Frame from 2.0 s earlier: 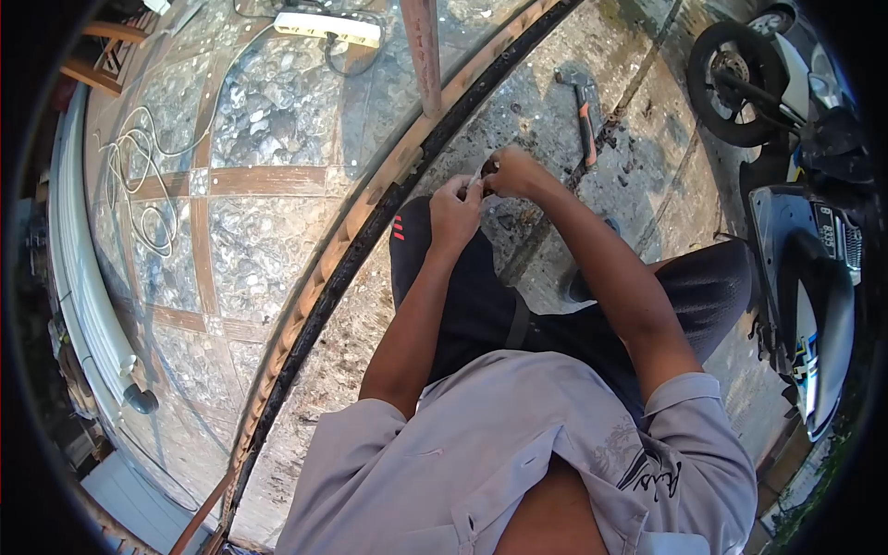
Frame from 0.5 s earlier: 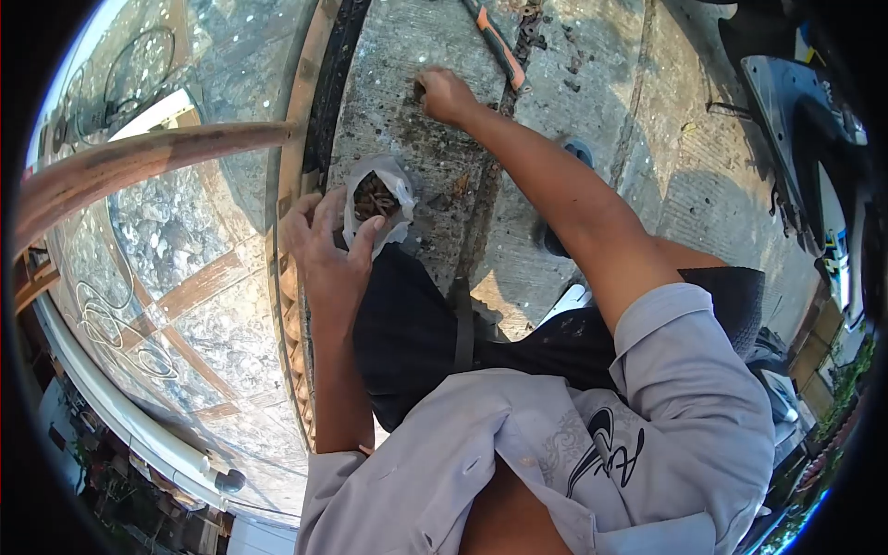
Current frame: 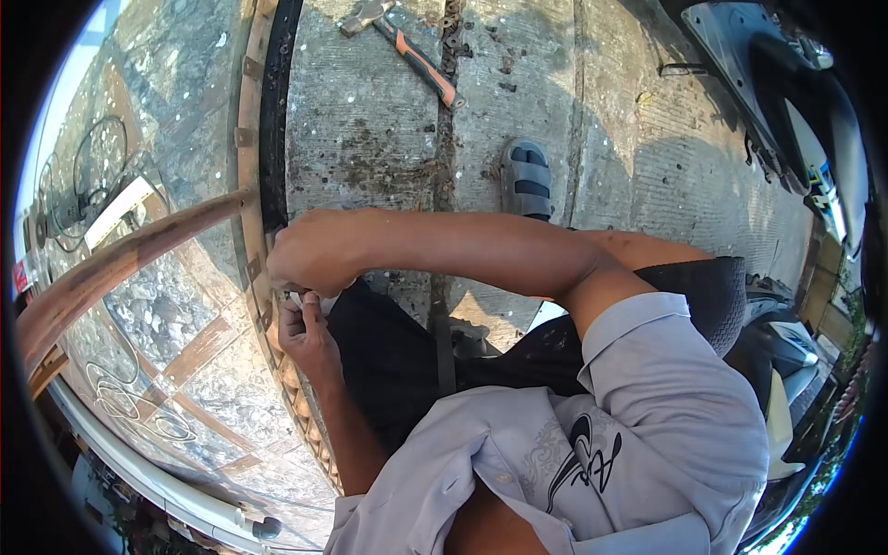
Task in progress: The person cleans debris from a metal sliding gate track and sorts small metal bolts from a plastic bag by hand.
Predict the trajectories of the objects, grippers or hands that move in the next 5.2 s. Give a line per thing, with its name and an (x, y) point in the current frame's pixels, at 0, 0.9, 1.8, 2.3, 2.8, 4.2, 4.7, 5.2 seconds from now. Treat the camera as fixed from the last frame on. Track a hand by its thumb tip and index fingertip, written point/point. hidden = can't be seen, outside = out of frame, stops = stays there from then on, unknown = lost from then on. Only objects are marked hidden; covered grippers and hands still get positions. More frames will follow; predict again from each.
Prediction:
clear plastic bag of rusty bolts: (311, 296) (330, 254) (328, 256) (328, 261) (322, 267) (360, 238) (376, 217) (429, 122)
small rusty bolts: hidden hidden (450, 108) (377, 168) (336, 152) hidden hidden hidden
left hand: (309, 294)/(316, 300) (308, 295)/(300, 293) (314, 291)/(303, 293) (298, 297)/(298, 291) (306, 302)/(313, 304) (328, 237)/(338, 234) (341, 228)/(354, 234) (383, 136)/(394, 141)
right hand: (313, 285)/(302, 274) (424, 136)/(422, 125) (452, 114)/(447, 95) (360, 176)/(362, 167) (337, 180)/(336, 167) (378, 216)/(374, 209) (497, 33)/(486, 22) (472, 54)/(461, 45)

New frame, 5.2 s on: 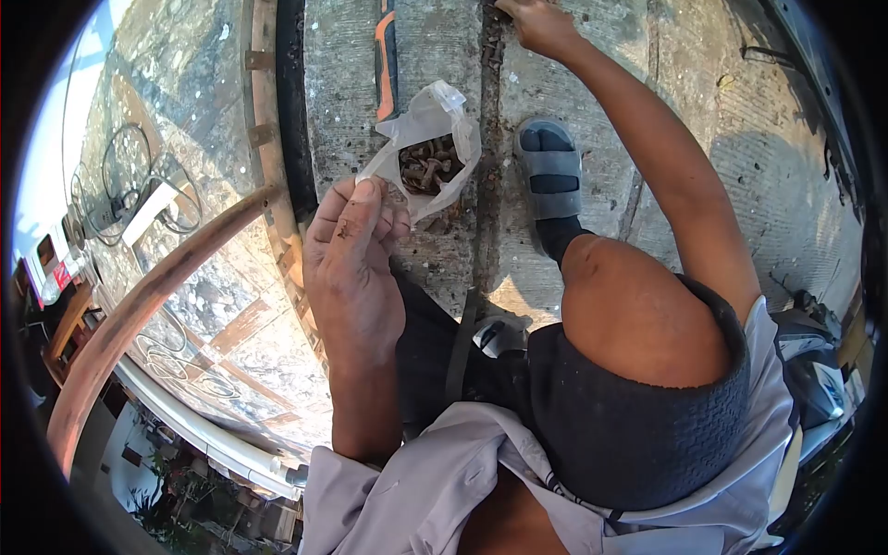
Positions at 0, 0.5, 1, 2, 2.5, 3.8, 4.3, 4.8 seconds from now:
clear plastic bag of rusty bolts: (427, 157) (452, 115) (437, 108) (461, 115) (461, 117) (460, 105) (458, 112) (470, 116)
rusty bolt with silver tip: hidden (461, 42) (444, 123) hidden hidden hidden hidden hidden
small bunch of rusty bolts: hidden hidden hidden (570, 58) (577, 81) outside (502, 8) (533, 67)
left hand: (361, 189)/(382, 187) (388, 126)/(411, 121) (379, 126)/(411, 117) (381, 158)/(394, 151) (388, 148)/(402, 142) (411, 119)/(408, 106) (404, 122)/(399, 106) (393, 133)/(387, 119)
right hand: (518, 20)/(504, 9) (482, 69)/(457, 42) (452, 131)/(435, 108) (552, 7)/outside (576, 86)/(574, 74) (492, 10)/outside (496, 12)/outside (523, 91)/(514, 70)

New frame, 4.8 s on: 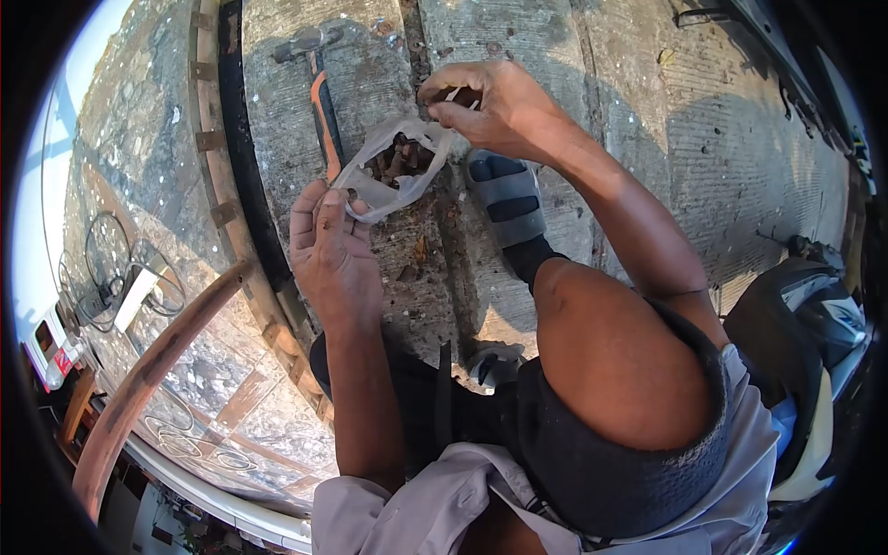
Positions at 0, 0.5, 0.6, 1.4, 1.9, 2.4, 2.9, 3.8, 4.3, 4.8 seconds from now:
clear plastic bag of rusty bolts: (400, 164) (398, 169) (396, 169) (399, 163) (400, 164) (387, 190) (391, 168) (390, 164) stops
rusty bolts with washers: hidden (492, 56) (509, 59) (457, 69) (422, 78) (387, 159) hidden hidden hidden hidden
left hand: (329, 197)/(323, 184) (323, 213)/(323, 192) (313, 235)/(311, 215) (334, 213)/(338, 198) (327, 213)/(327, 199) (352, 195)/(337, 175) (340, 197)/(331, 181) (350, 198)/(341, 183) (334, 192)/(332, 179) (343, 193)/(339, 179)
right hand: (448, 125)/(437, 105) (499, 68)/(497, 55) (512, 73)/(512, 59) (432, 104)/(415, 79) (429, 92)/(424, 77) (394, 178)/(377, 156) (483, 52)/(482, 35) (426, 118)/(415, 99) (389, 37)/(369, 30) (403, 46)/(383, 42)

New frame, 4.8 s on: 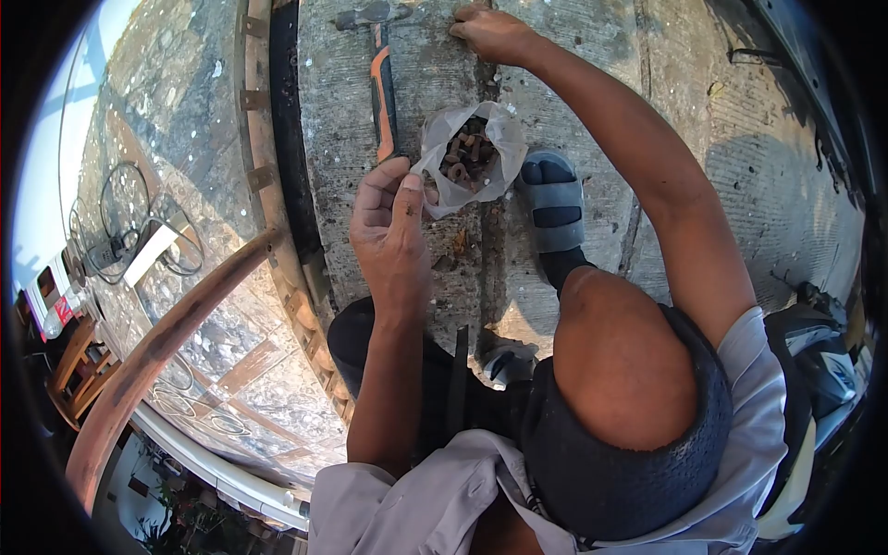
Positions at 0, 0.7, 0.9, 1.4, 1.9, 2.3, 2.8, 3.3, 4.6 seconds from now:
clear plastic bag of rusty bolts: (470, 155) (472, 157) (471, 158) (471, 159) (471, 156) (443, 185) (465, 156) (443, 181) (508, 46)
handful of rusty bolts and nuts: hidden (497, 79) (531, 87) (521, 76) (504, 57) hidden hidden hidden hidden
left hand: (414, 180)/(408, 164) (424, 179)/(421, 161) (419, 187)/(416, 170) (421, 189)/(419, 171) (418, 182)/(411, 163) (426, 185)/(423, 167) (418, 182)/(413, 161) (426, 183)/(420, 160) (461, 75)/(457, 52)
right hand: (473, 35)/(452, 27) (494, 90)/(494, 73) (518, 65)/(512, 76) (507, 57)/(499, 67) (496, 46)/(490, 56) (451, 187)/(457, 175) (494, 41)/(489, 29) (478, 160)/(478, 155) (683, 211)/(685, 209)

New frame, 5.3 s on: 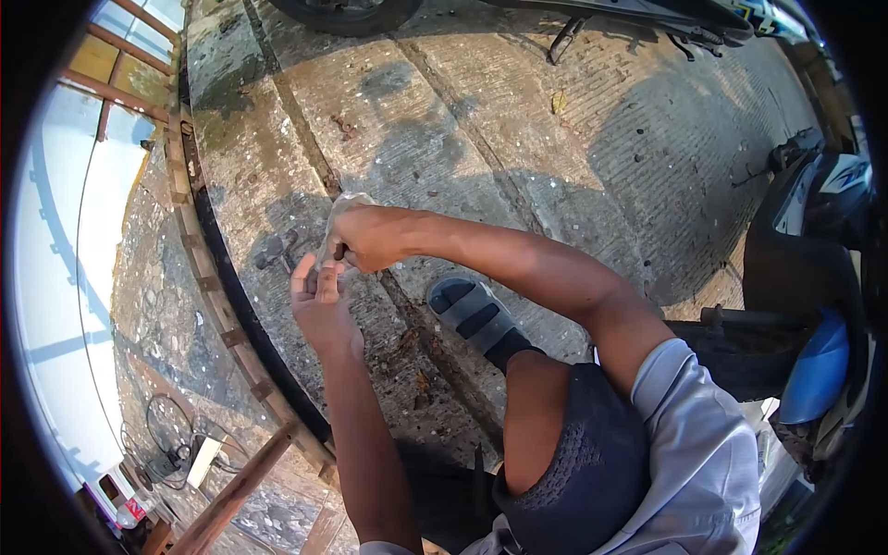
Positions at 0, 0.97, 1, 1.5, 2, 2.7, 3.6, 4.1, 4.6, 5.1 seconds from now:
left hand: (328, 262)/(312, 256) (287, 493)/(281, 490) (275, 506)/(269, 507) (162, 539)/(170, 537) (174, 538)/(178, 539) (160, 526)/(181, 526) (272, 243)/(245, 256) stops
right hand: (355, 254)/(349, 253) (506, 245)/(496, 208) (507, 249)/(497, 212) (487, 235)/(485, 208) (507, 192)/(510, 176) (552, 166)/(557, 156) (437, 39)/(439, 32) (459, 20)/(462, 13) (444, 28)/(447, 22) (422, 67)/(421, 68)

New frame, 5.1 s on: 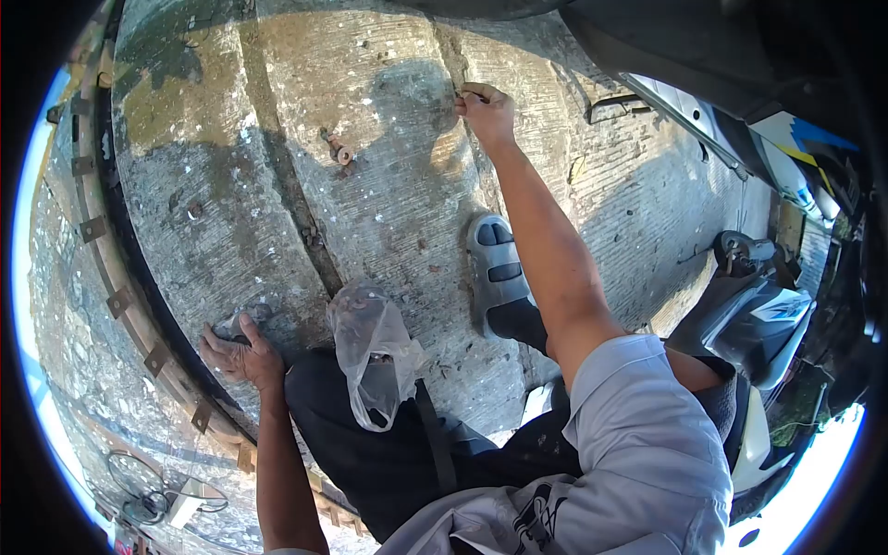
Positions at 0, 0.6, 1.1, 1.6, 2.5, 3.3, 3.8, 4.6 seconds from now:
handful of dark rusty bolts: (473, 97) (389, 171) (342, 149) (332, 140) (318, 223) (315, 230) (199, 213) (413, 407)
right hand: (466, 92)/(461, 88) (400, 158)/(379, 147) (329, 170)/(344, 145) (314, 155)/(330, 148) (309, 237)/(312, 231) (306, 237)/(302, 230) (195, 222)/(202, 205) (354, 401)/(371, 394)

